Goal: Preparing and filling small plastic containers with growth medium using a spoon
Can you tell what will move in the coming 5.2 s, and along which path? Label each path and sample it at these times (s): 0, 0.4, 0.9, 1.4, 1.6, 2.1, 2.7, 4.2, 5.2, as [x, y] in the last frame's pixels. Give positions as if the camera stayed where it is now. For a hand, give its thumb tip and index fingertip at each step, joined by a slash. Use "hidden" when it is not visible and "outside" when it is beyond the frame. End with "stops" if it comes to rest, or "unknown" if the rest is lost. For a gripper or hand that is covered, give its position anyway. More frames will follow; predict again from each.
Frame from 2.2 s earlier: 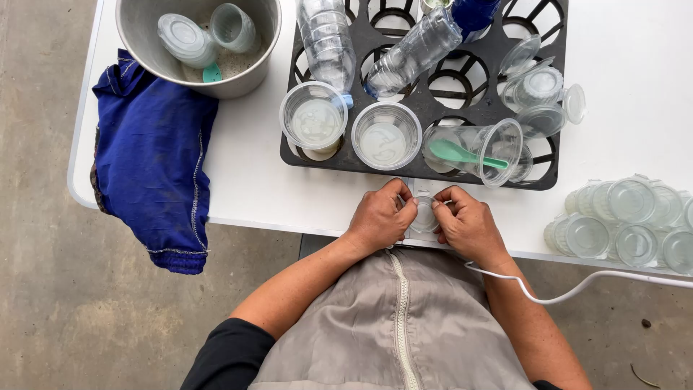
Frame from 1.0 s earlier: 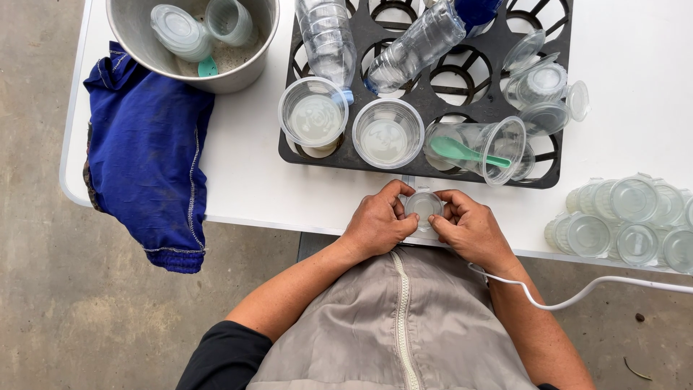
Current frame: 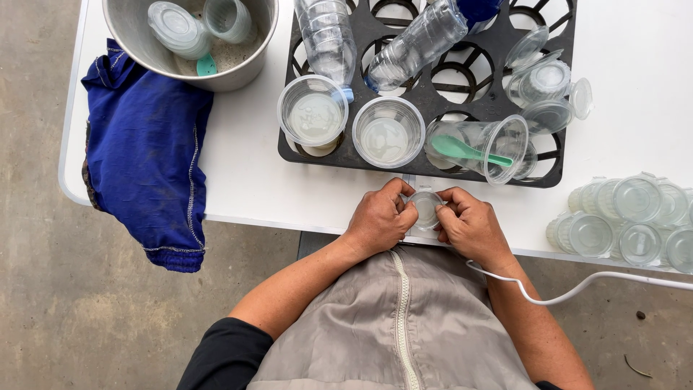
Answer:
small clear lidded container: [424, 210] [425, 212] [424, 212] [425, 213] [426, 213] [423, 211] [423, 212] [421, 211] [465, 234]
left hand: [409, 204]/[414, 198] [414, 196]/[410, 202] [420, 195]/[410, 203] [416, 197]/[411, 203] [413, 200]/[411, 203] [412, 224]/[410, 206] [415, 225]/[411, 204] [416, 225]/[412, 203] [419, 191]/[411, 207]
right hand: [440, 209]/[433, 204] [437, 201]/[432, 208] [431, 197]/[431, 209] [433, 200]/[432, 211] [435, 201]/[431, 210] [436, 221]/[431, 207] [430, 223]/[430, 206] [427, 224]/[429, 206] [480, 227]/[467, 225]

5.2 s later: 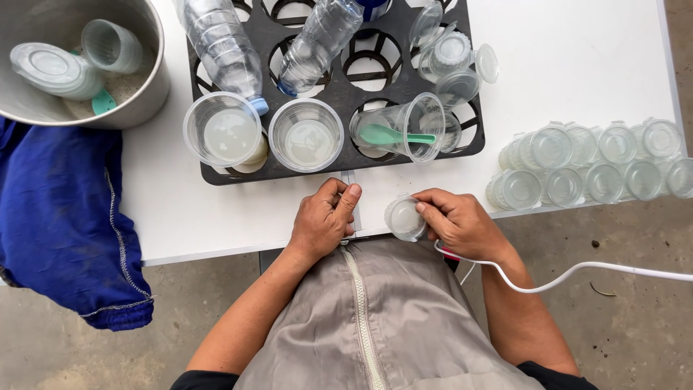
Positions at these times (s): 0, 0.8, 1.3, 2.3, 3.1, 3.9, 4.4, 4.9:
small clear lidded container: [405, 218] [607, 141] [592, 140] stops
small clear hinged-lid container: [456, 88] [456, 88] [456, 88] [485, 109] [372, 237] [371, 241] [373, 245] [367, 242]
small clear hinged-lid container: hidden hidden hidden [486, 108] [375, 237] [374, 239] [380, 243] [391, 246]
left hand: [356, 185]/[355, 201] [360, 192]/[353, 203] [360, 192]/[353, 201] [358, 202]/[352, 203] [370, 264]/[377, 211] [380, 270]/[372, 223] [381, 272]/[375, 227] [376, 270]/[372, 225]
right hand: [423, 206]/[410, 206] [626, 139]/[617, 142] [620, 93]/[623, 91] [572, 56]/[581, 43] [400, 214]/[393, 173] [377, 268]/[378, 218] [379, 274]/[380, 226] [398, 267]/[394, 220]

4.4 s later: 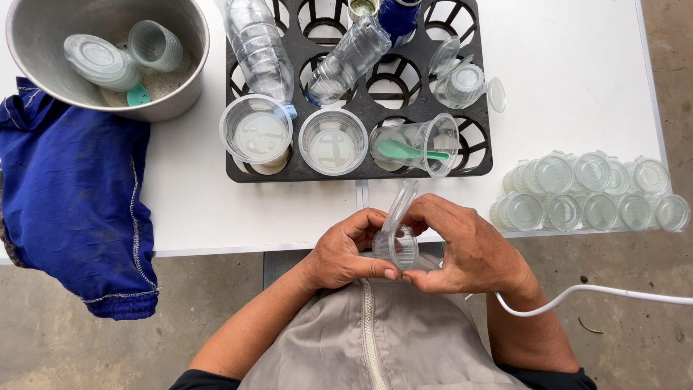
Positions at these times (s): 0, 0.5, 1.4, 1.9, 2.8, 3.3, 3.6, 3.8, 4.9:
small clear hinged-lid container: [394, 247] [386, 245] [374, 236] [377, 220] [379, 216] [372, 217] [369, 217] [367, 216] [356, 211]
small clear hinged-lid container: [401, 246] [412, 248] [476, 129] [454, 115] stops
green plastic spoon: [410, 152] [410, 152] [410, 152] [410, 152] [410, 152] [409, 152] [410, 152] [414, 156] [449, 154]
left hand: [397, 275]/[394, 233] [392, 273]/[390, 231] [362, 253]/[377, 215] [363, 242]/[384, 197] [371, 242]/[379, 189] [369, 246]/[370, 199] [368, 244]/[368, 197] [366, 245]/[365, 193] [358, 240]/[353, 188]
right hand: [398, 275]/[402, 229] [416, 269]/[416, 225] [460, 151]/[480, 123] [459, 173]/[456, 157] [435, 234]/[419, 211] [437, 162]/[443, 151] [438, 162]/[444, 161] [443, 159]/[448, 159] [482, 161]/[479, 160]

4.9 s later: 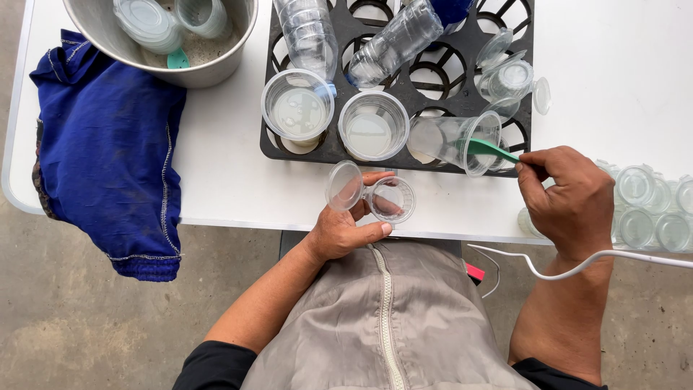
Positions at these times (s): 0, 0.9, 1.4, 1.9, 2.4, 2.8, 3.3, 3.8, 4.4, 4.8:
small clear hinged-lid container: [391, 199] [359, 192] stops
green plastic spoon: [493, 151] [402, 113] [385, 121] [381, 125] [393, 128] [388, 154] [382, 173] [382, 181] stops
left hand: [388, 229]/[389, 176] [359, 218]/[355, 168] stops
right hand: [527, 161]/[523, 160] [442, 86]/[433, 86] [418, 93]/[409, 98] [411, 92]/[409, 101] [433, 96]/[429, 107] [424, 120]/[420, 124] [409, 166]/[406, 164] [417, 181]/[416, 185] [416, 180]/[416, 184] [414, 176]/[417, 183]

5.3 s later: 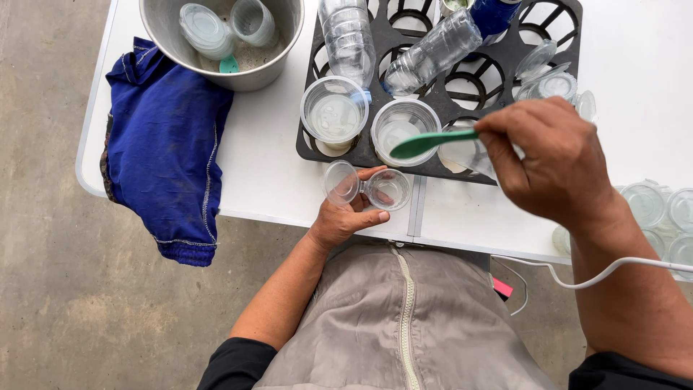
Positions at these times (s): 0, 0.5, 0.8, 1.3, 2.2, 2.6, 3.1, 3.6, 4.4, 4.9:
green plastic spoon: [432, 141] [412, 126] [407, 132] [420, 127] [421, 161] [415, 172] [416, 187] stops
right hand: [481, 129]/[481, 129] [444, 101]/[445, 107] [432, 103]/[435, 111] [462, 99]/[458, 110] [464, 132]/[459, 138] [449, 166]/[446, 167] [456, 185]/[455, 195] [456, 183]/[457, 196] [460, 178]/[465, 197] [454, 180]/[460, 197]

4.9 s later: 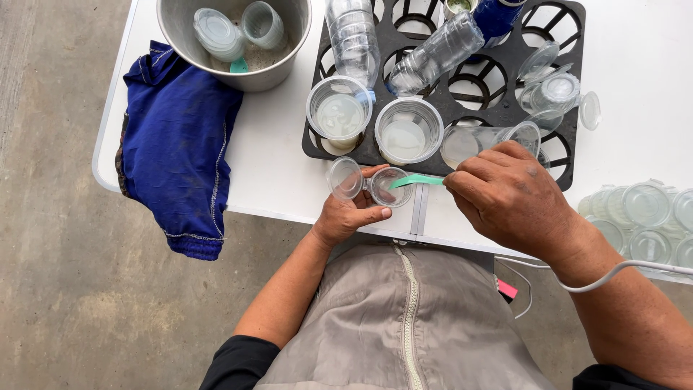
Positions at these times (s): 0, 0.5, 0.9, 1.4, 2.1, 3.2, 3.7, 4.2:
green plastic spoon: [417, 179] [419, 177] [417, 178] [417, 175] [435, 140] [418, 129] [431, 136] [425, 160]
right hand: [455, 175]/[461, 192] [458, 175]/[461, 191] [460, 176]/[463, 192] [457, 174]/[460, 190] [485, 131]/[487, 138] [465, 106]/[460, 116] [481, 117]/[474, 122] [470, 142]/[468, 142]

